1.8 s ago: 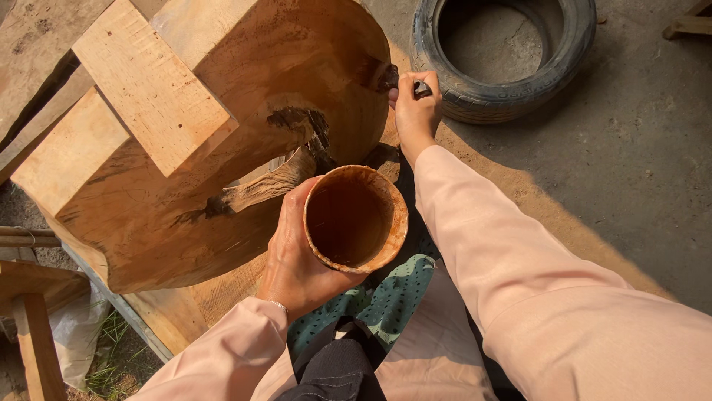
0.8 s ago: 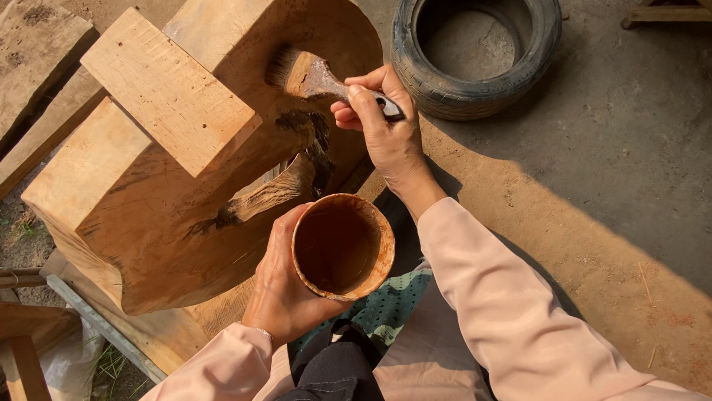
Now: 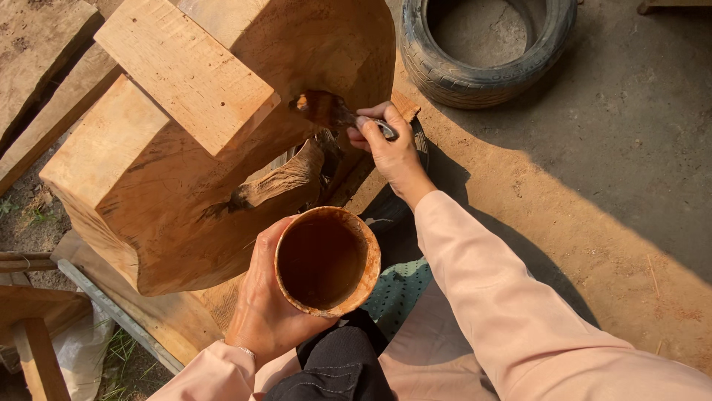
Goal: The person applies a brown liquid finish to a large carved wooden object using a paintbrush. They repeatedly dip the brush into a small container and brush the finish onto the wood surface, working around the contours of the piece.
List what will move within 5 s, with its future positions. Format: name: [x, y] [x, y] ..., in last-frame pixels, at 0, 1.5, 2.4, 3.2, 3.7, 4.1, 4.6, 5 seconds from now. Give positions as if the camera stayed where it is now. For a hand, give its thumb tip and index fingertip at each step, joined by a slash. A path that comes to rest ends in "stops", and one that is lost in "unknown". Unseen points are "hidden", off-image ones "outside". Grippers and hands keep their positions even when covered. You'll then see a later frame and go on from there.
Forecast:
small stained cup: [327, 262] [204, 372] [214, 355] [212, 353] [213, 318] [299, 245] [357, 190] [393, 158]
paintbrush with dark handle: [345, 116] [156, 251] [202, 278] [257, 210] [328, 136] [362, 113] [425, 47] [389, 127]
left hand: [244, 391]/[228, 386] [256, 393]/[143, 363] outside outside [256, 344]/[151, 299] [326, 287]/[260, 208] [371, 234]/[324, 145] unknown
right hand: [363, 121]/[360, 120] [178, 277]/[182, 258] [220, 295]/[211, 281] [273, 215]/[275, 204] [334, 143]/[342, 135] [364, 117]/[374, 114] [447, 62]/[437, 67] [399, 123]/[398, 126]

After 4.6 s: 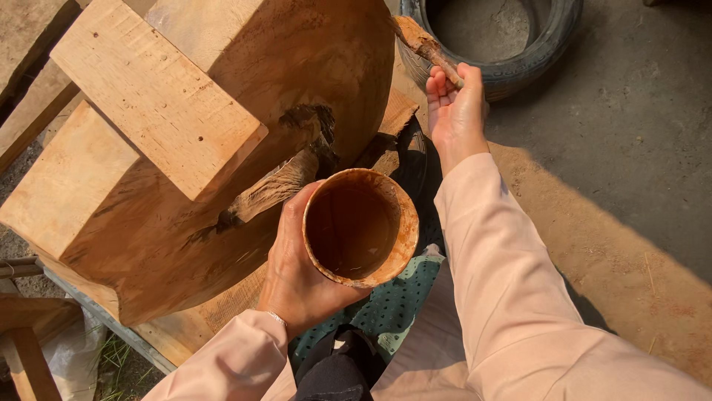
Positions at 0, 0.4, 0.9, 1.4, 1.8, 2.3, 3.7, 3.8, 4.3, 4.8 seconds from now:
small stained cup: [359, 228] [399, 192] [447, 148] [494, 104] [604, 21] outside [682, 19] [676, 25] [551, 66] [541, 103]
paintbrush with dark handle: [429, 51] [389, 133] [400, 99] [531, 104] outside outside outside outside outside [433, 45]
right hand: [453, 68]/[442, 73] [400, 129]/[398, 132] [424, 108]/[419, 112] [555, 105]/[549, 109] outside outside outside outside outside [440, 42]/[435, 37]

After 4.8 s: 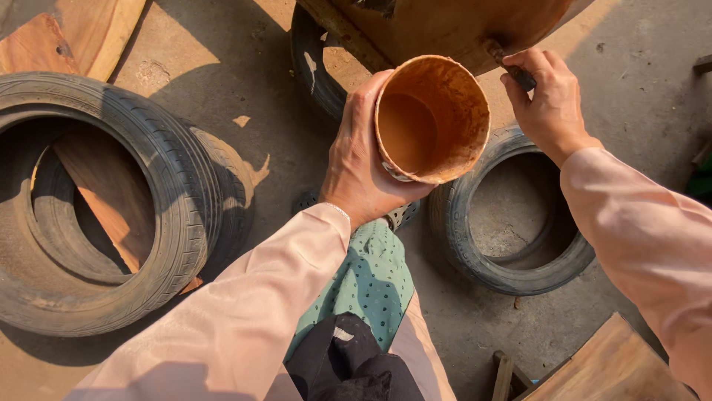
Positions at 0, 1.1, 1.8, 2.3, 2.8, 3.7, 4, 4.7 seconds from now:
small stained cup: [429, 120] [405, 176] [407, 167] [404, 167] [402, 170] [399, 177] [396, 175] [384, 169]
paintbrush with dark handle: [507, 62] [516, 48] [462, 75] [452, 92] [502, 96] [471, 58] [470, 75] [473, 55]
left hand: [438, 179]/[390, 73] [409, 227]/[372, 123] [405, 217]/[372, 116] [404, 211]/[371, 121] [407, 214]/[373, 123] [402, 220]/[368, 135] [398, 216]/[364, 129] [389, 213]/[353, 126]
right hand: [509, 72]/[516, 61] [507, 86]/[503, 83] [457, 93]/[456, 85] [450, 114]/[447, 103] [498, 123]/[499, 122] [478, 85]/[476, 84] [482, 92]/[484, 94] [475, 84]/[471, 80]

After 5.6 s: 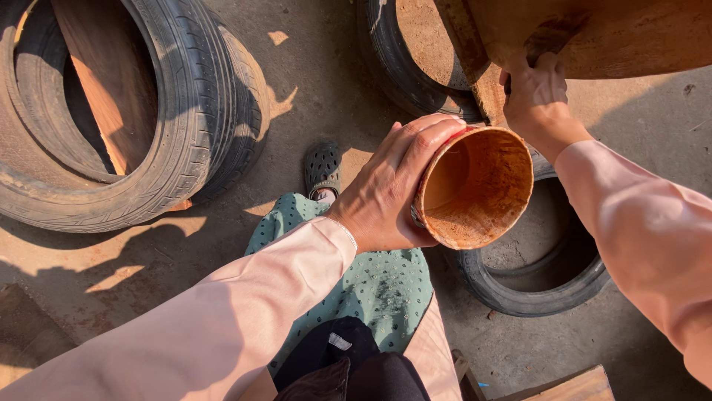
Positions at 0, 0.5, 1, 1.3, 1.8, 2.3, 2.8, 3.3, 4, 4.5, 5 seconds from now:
small stained cup: [473, 187] [469, 188] [446, 187] [467, 189] [470, 184] [447, 169] [495, 183] [508, 240] [552, 284] [549, 284] [566, 297]
paintbrush with dark handle: [532, 53] [609, 52] [522, 87] [587, 103] [525, 104] [496, 62] [610, 72] outside hidden hidden outside
left hand: [453, 236]/[457, 125] [449, 239]/[451, 122] [430, 234]/[430, 127] [448, 235]/[454, 128] [451, 230]/[457, 126] [437, 212]/[431, 123] [470, 230]/[489, 113] [462, 292]/[512, 146] [478, 341]/[599, 124] [463, 346]/[619, 95] [466, 352]/[654, 105]
right hand: [522, 91]/[511, 76] [570, 115]/[567, 102] [509, 97]/[510, 94] [554, 135]/[555, 132] [507, 125]/[509, 116] [488, 76]/[490, 70] [600, 99]/[601, 96] [709, 84]/outside unknown

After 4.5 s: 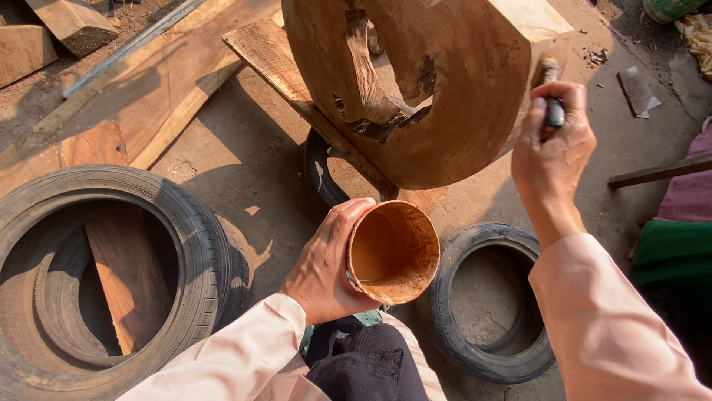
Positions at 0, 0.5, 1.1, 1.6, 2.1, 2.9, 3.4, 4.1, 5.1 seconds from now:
small stained cup: [393, 253] [395, 253] [397, 244] [403, 242] [405, 230] [393, 195] [411, 194] [371, 63] outside
paintbrush with dark handle: [551, 89] [507, 115] [503, 69] [498, 104] [542, 118] [453, 185] [432, 176] [413, 36] outside
left hand: [389, 300]/[372, 200] [389, 300]/[374, 201] [392, 293]/[374, 192] [396, 290]/[377, 187] [404, 281]/[377, 180] [397, 239]/[361, 153] [419, 235]/[381, 147] [389, 109]/[333, 29] [332, 17]/outside
right hand: [541, 103]/[538, 95] [499, 115]/[499, 113] [500, 96]/[498, 91] [490, 114]/[489, 107] [542, 121]/[538, 118] [466, 189]/[476, 165] [429, 167]/[439, 154] [418, 39]/[410, 36] outside

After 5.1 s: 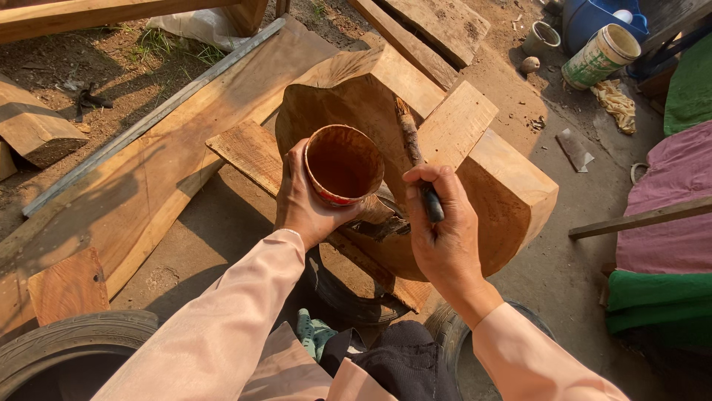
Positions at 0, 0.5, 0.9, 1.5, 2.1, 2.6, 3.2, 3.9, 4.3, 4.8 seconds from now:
small stained cup: [343, 166] [294, 211] [283, 209] [280, 216] [288, 219] [284, 221] [286, 223] [287, 231] [281, 235] [279, 231]
paintbrush with dark handle: [415, 156] [371, 152] [359, 160] [353, 156] [375, 179] [391, 177] [395, 205] [361, 160] [346, 151] [333, 138]
left hand: [361, 204]/[310, 136] [313, 246]/[258, 182] [304, 244]/[248, 177] [300, 253]/[247, 183] [304, 258]/[255, 188] [301, 262]/[250, 190] [305, 262]/[254, 192] [303, 273]/[246, 199] [298, 275]/[240, 203] [296, 271]/[237, 201]
right hand: [410, 192]/[409, 181] [356, 173]/[355, 162] [352, 175]/[353, 163] [348, 172]/[351, 161] [361, 187]/[364, 178] [376, 188]/[379, 177] [383, 210]/[386, 198] [351, 175]/[352, 167] [344, 168]/[345, 158] [327, 163]/[327, 151]

